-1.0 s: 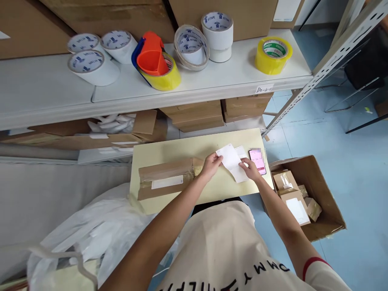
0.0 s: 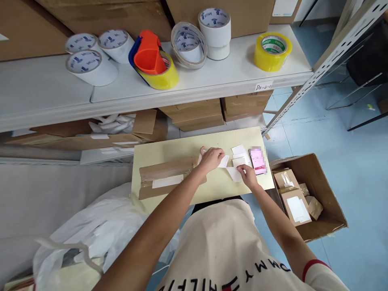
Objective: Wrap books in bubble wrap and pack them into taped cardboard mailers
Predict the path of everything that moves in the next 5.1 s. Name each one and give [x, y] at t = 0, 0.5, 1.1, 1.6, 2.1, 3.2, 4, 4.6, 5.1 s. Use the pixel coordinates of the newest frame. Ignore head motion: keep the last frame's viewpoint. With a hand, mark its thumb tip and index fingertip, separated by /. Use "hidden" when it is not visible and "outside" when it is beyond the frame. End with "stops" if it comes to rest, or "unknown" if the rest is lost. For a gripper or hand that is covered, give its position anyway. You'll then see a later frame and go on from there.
white shipping label: [213, 160] [213, 162] [166, 194] [147, 219] [147, 215] [139, 225] [127, 232] [155, 217] [171, 185]
left hand: [222, 154]/[223, 158] [202, 153]/[204, 156] [111, 251]/[136, 227] outside/[105, 269] [121, 255]/[139, 250] outside outside/[63, 283] [98, 250]/[112, 248] [144, 190]/[146, 197]
right hand: [238, 167]/[235, 169] [217, 170]/[227, 153] [136, 242]/[122, 243] [104, 273]/[93, 270] [130, 254]/[132, 247] [111, 246]/[132, 239] [80, 278]/[106, 265] [142, 240]/[155, 225] [168, 190]/[174, 185]

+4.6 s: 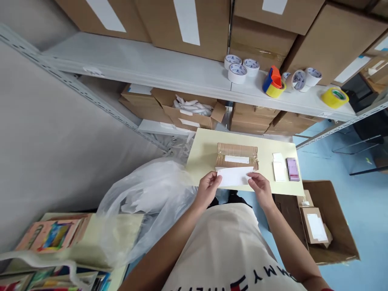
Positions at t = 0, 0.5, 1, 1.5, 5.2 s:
taped cardboard mailer: [237, 158] [237, 158] [237, 158] [237, 156] [340, 230]
white shipping label: [235, 176] [237, 158] [236, 158] [235, 157] [343, 232]
left hand: [222, 175]/[219, 181] [226, 155]/[225, 161] [225, 155]/[220, 152] [224, 153]/[221, 150] [292, 192]/[284, 189]
right hand: [249, 179]/[247, 176] [248, 159]/[245, 159] [246, 157]/[244, 158] [243, 159]/[243, 156] [305, 200]/[303, 193]

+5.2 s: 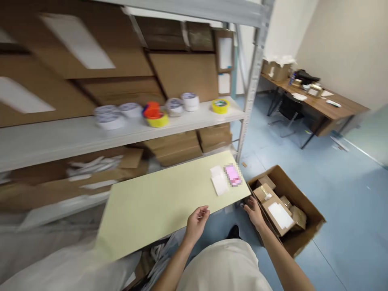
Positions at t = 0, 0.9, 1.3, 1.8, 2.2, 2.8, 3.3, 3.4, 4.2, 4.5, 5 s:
small peach book with tree cover: hidden hidden hidden hidden hidden hidden hidden hidden outside [95, 260] [122, 230]
left hand: [209, 210]/[209, 208] outside unknown
right hand: [240, 204]/[244, 195] outside outside unknown

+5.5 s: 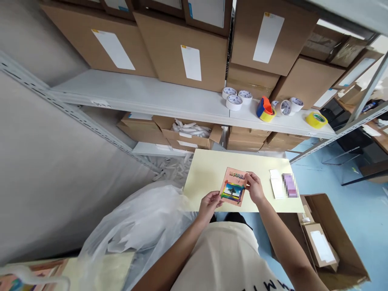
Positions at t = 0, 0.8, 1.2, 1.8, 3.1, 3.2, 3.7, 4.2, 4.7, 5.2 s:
small peach book with tree cover: [234, 186] [228, 177] [233, 184] [237, 188] [245, 176] [243, 176] [223, 175] [204, 175] [202, 167] [203, 163]
left hand: [223, 195]/[221, 194] [209, 184]/[217, 183] [220, 193]/[221, 192] [224, 197]/[224, 194] [237, 188]/[232, 184] [236, 189]/[230, 184] [218, 189]/[213, 184] [200, 187]/[199, 184] [198, 179]/[198, 174] [197, 177]/[197, 169]
right hand: [247, 173]/[244, 176] [238, 168]/[237, 168] [245, 170]/[243, 167] [244, 176]/[242, 167] [253, 183]/[250, 174] [252, 184]/[249, 174] [231, 182]/[231, 178] [210, 181]/[212, 179] [206, 179]/[209, 172] [206, 179]/[207, 170]

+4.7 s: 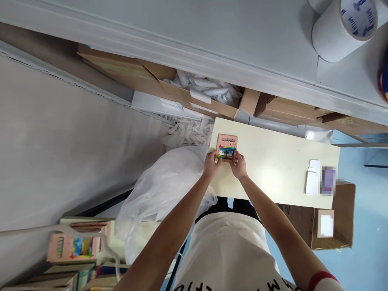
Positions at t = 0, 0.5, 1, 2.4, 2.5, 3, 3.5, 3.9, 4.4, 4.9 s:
small peach book with tree cover: [226, 147] [227, 141] stops
orange and blue tape dispenser: [384, 77] [384, 77] [384, 77] [387, 63] outside [319, 158] [287, 168] [288, 168] [293, 171] [298, 176]
left hand: [220, 159]/[220, 152] [219, 156]/[219, 145] [220, 159]/[217, 149] outside outside [330, 177]/[319, 163] [291, 182]/[288, 172] [292, 185]/[288, 171] [257, 202]/[251, 193] [175, 245]/[173, 236]
right hand: [230, 161]/[233, 150] [229, 160]/[231, 148] [235, 167]/[240, 155] outside outside [340, 181]/[339, 167] [299, 182]/[299, 173] [299, 181]/[300, 172] unknown

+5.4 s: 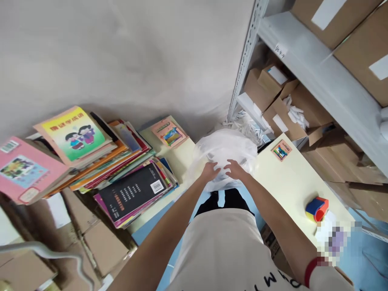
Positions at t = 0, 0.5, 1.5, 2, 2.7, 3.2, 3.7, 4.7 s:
white foam wrap sheet: [221, 164] [219, 166] [244, 174] [239, 181] [266, 194] [286, 199] [279, 187] [276, 183]
left hand: [220, 168]/[218, 163] [217, 161]/[215, 157] [231, 183]/[230, 171] [224, 178]/[225, 170] [249, 171]/[246, 172] [265, 168]/[265, 168] [266, 161]/[263, 164] [268, 188]/[271, 167]
right hand: [227, 173]/[222, 169] [225, 168]/[220, 164] [285, 155]/[283, 153] [288, 166]/[285, 165] [320, 213]/[302, 197] [319, 212]/[315, 215] [300, 202]/[300, 199] [279, 199]/[289, 188]

